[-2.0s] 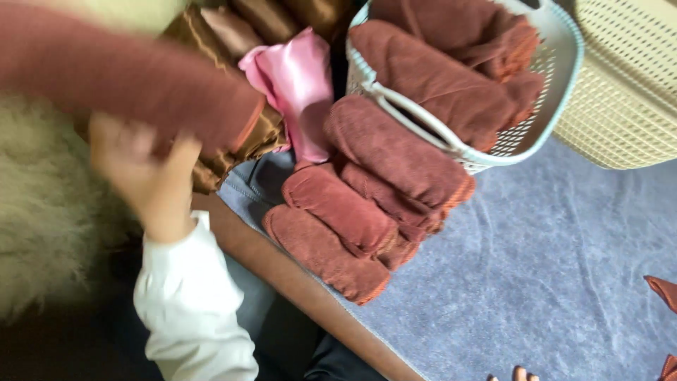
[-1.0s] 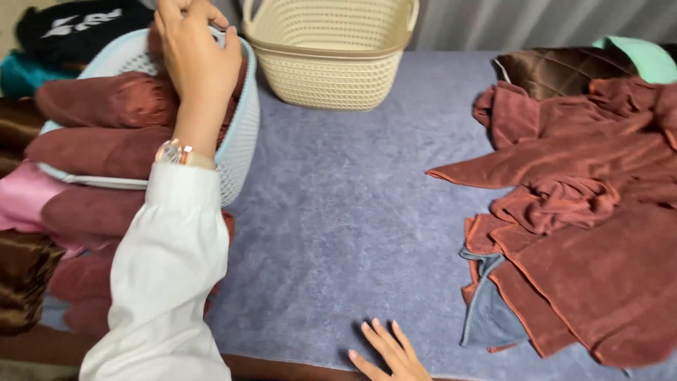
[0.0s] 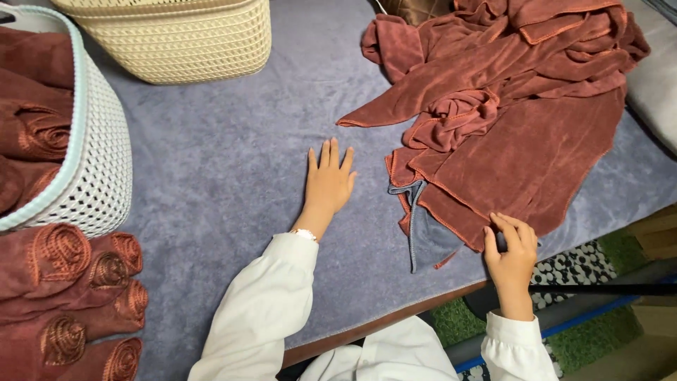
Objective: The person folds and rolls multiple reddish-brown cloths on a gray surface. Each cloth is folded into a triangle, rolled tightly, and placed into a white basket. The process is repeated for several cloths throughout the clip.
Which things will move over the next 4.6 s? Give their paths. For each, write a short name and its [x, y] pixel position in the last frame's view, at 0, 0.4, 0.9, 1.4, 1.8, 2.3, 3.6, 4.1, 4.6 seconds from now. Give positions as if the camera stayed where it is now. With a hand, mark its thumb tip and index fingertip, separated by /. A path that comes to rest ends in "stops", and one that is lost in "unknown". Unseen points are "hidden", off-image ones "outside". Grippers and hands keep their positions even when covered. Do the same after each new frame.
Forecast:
reddish-brown cloth with orange hem: [566, 21] [566, 21] [566, 21] [566, 21] [568, 7] [512, 30] [280, 190] [257, 181] [377, 104]
loose reddish-brown cloth: [529, 164] [535, 162] [531, 138] [555, 157] [598, 120] stops
left hand: [356, 174]/[349, 151] [365, 152]/[372, 145] [451, 213]/[461, 199] [390, 167]/[395, 172] [375, 171]/[372, 167] [361, 162]/[358, 137] [117, 245]/[119, 234] [22, 217]/[22, 205] [108, 278]/[105, 256]
right hand: [488, 225]/[492, 216] [504, 221]/[505, 220] [498, 186]/[493, 187] [532, 122]/[530, 126] [611, 6]/outside outside [443, 72]/[437, 71] [451, 65]/[448, 77] [609, 34]/[618, 26]

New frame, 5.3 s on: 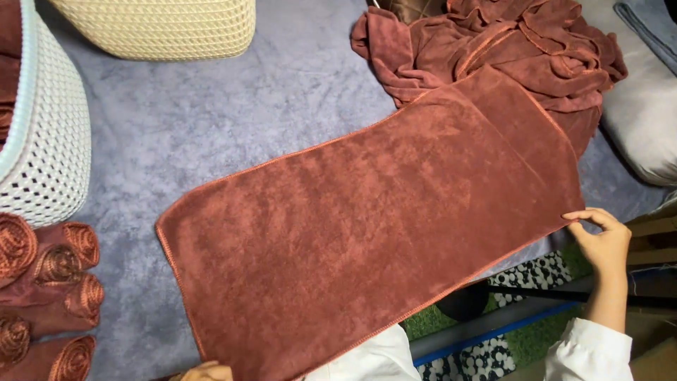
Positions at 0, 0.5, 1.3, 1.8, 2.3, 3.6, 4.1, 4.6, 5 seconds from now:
reddish-brown cloth with orange hem: [376, 222] [368, 220] [331, 211] [376, 193] [373, 192] [389, 186] [387, 179] [390, 184] [389, 185]
left hand: outside [197, 204]/[191, 192] [177, 195]/[180, 190] [176, 192]/[178, 187] [176, 203]/[175, 196] [176, 201]/[165, 193] [178, 202]/[161, 209] [168, 199]/[165, 199] [148, 198]/[146, 201]
right hand: [570, 217]/[568, 213] [311, 371]/[292, 370] [262, 329]/[259, 321] [344, 151]/[348, 149] [352, 139]/[354, 138] [357, 137]/[360, 135] [419, 258]/[420, 251] [416, 293]/[425, 287] [427, 289]/[431, 294]

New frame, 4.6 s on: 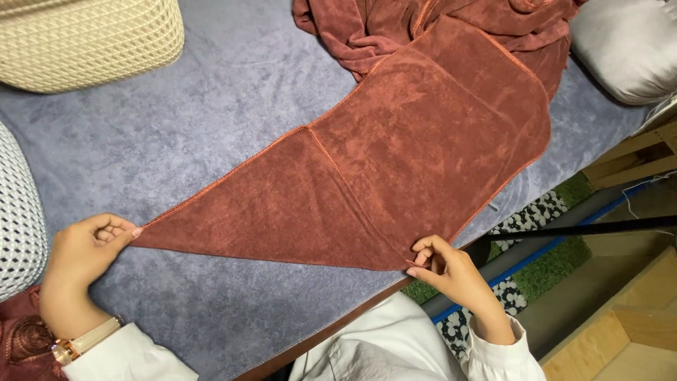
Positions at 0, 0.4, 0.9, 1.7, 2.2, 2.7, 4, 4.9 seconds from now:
reddish-brown cloth with orange hem: [360, 169] [358, 170] [364, 178] [354, 178] [357, 175] [347, 158] [325, 159] [306, 171]
left hand: [136, 234]/[133, 234] [116, 237]/[115, 239] [217, 207]/[198, 184] [395, 289]/[393, 275] [404, 277]/[407, 269] [332, 198]/[332, 198] [339, 165]/[318, 131] [257, 262]/[263, 244]
right hand: [409, 272]/[416, 264] [418, 265]/[423, 270] [396, 284]/[406, 285] [528, 164]/[540, 150] [559, 140]/[566, 120] [531, 21]/[527, 19] [370, 116]/[358, 88] [456, 100]/[446, 89]

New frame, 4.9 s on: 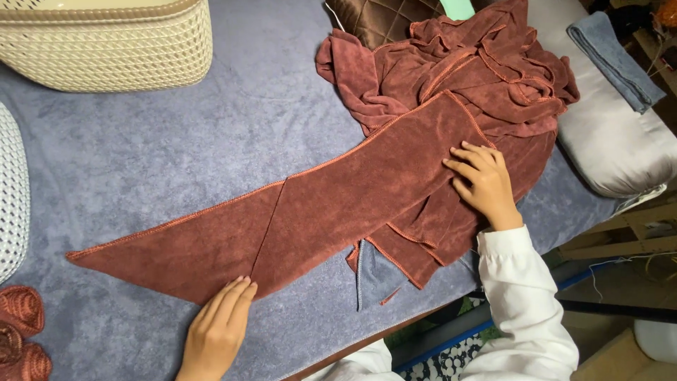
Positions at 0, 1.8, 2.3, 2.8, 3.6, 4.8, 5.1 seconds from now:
reddish-brown cloth with orange hem: [307, 217] [311, 261] [350, 253] [360, 247] [380, 244] [365, 246] [359, 249]
right hand: [454, 174]/[447, 163] [470, 236]/[484, 227] [436, 251]/[430, 248] [454, 257]/[442, 255] [459, 245]/[468, 241] [441, 243]/[453, 234] [440, 253]/[442, 243]

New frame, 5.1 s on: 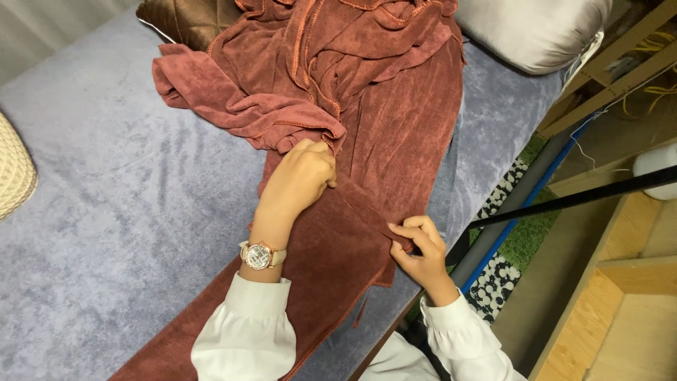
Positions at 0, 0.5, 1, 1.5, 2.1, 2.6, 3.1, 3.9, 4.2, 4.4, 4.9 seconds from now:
reddish-brown cloth with orange hem: [307, 280] [301, 293] [297, 303] [297, 303] [286, 308] [270, 320] [272, 320] outside outside outside outside
left hand: [331, 181]/[328, 182] [338, 187]/[332, 184] [328, 192]/[329, 203] [334, 200]/[342, 187] [343, 194]/[344, 201] [325, 218]/[332, 216] [311, 233]/[330, 216] [347, 317]/[349, 303] [344, 303]/[352, 316] [344, 305]/[353, 312] [322, 352]/[313, 345]
right hand: [395, 236]/[391, 227] [392, 247]/[378, 247] [380, 237]/[381, 221] [374, 236]/[385, 227] [370, 246]/[372, 241] [368, 265]/[351, 260] [367, 237]/[349, 217] [287, 292]/[252, 242] [295, 291]/[254, 252] [313, 277]/[274, 254] [260, 351]/[209, 316]

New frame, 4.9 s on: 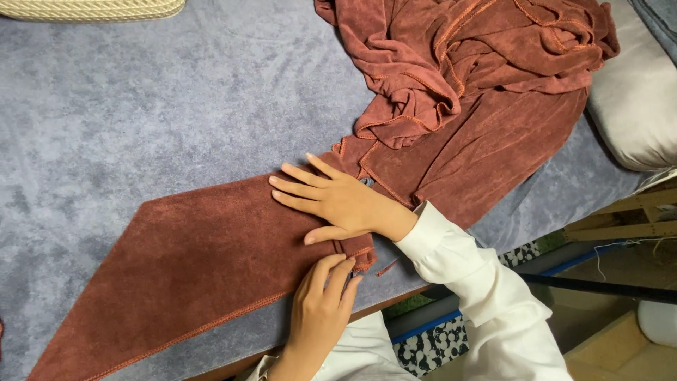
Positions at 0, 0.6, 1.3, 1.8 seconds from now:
reddish-brown cloth with orange hem: [212, 259] [212, 260] [194, 272] [251, 268]
left hand: [358, 273]/[354, 263] [347, 268]/[347, 270] [311, 278]/[311, 266] [350, 288]/[351, 292]
right hand: [305, 245]/[275, 194] [350, 227]/[320, 202] [266, 249]/[236, 196] [348, 248]/[315, 214]

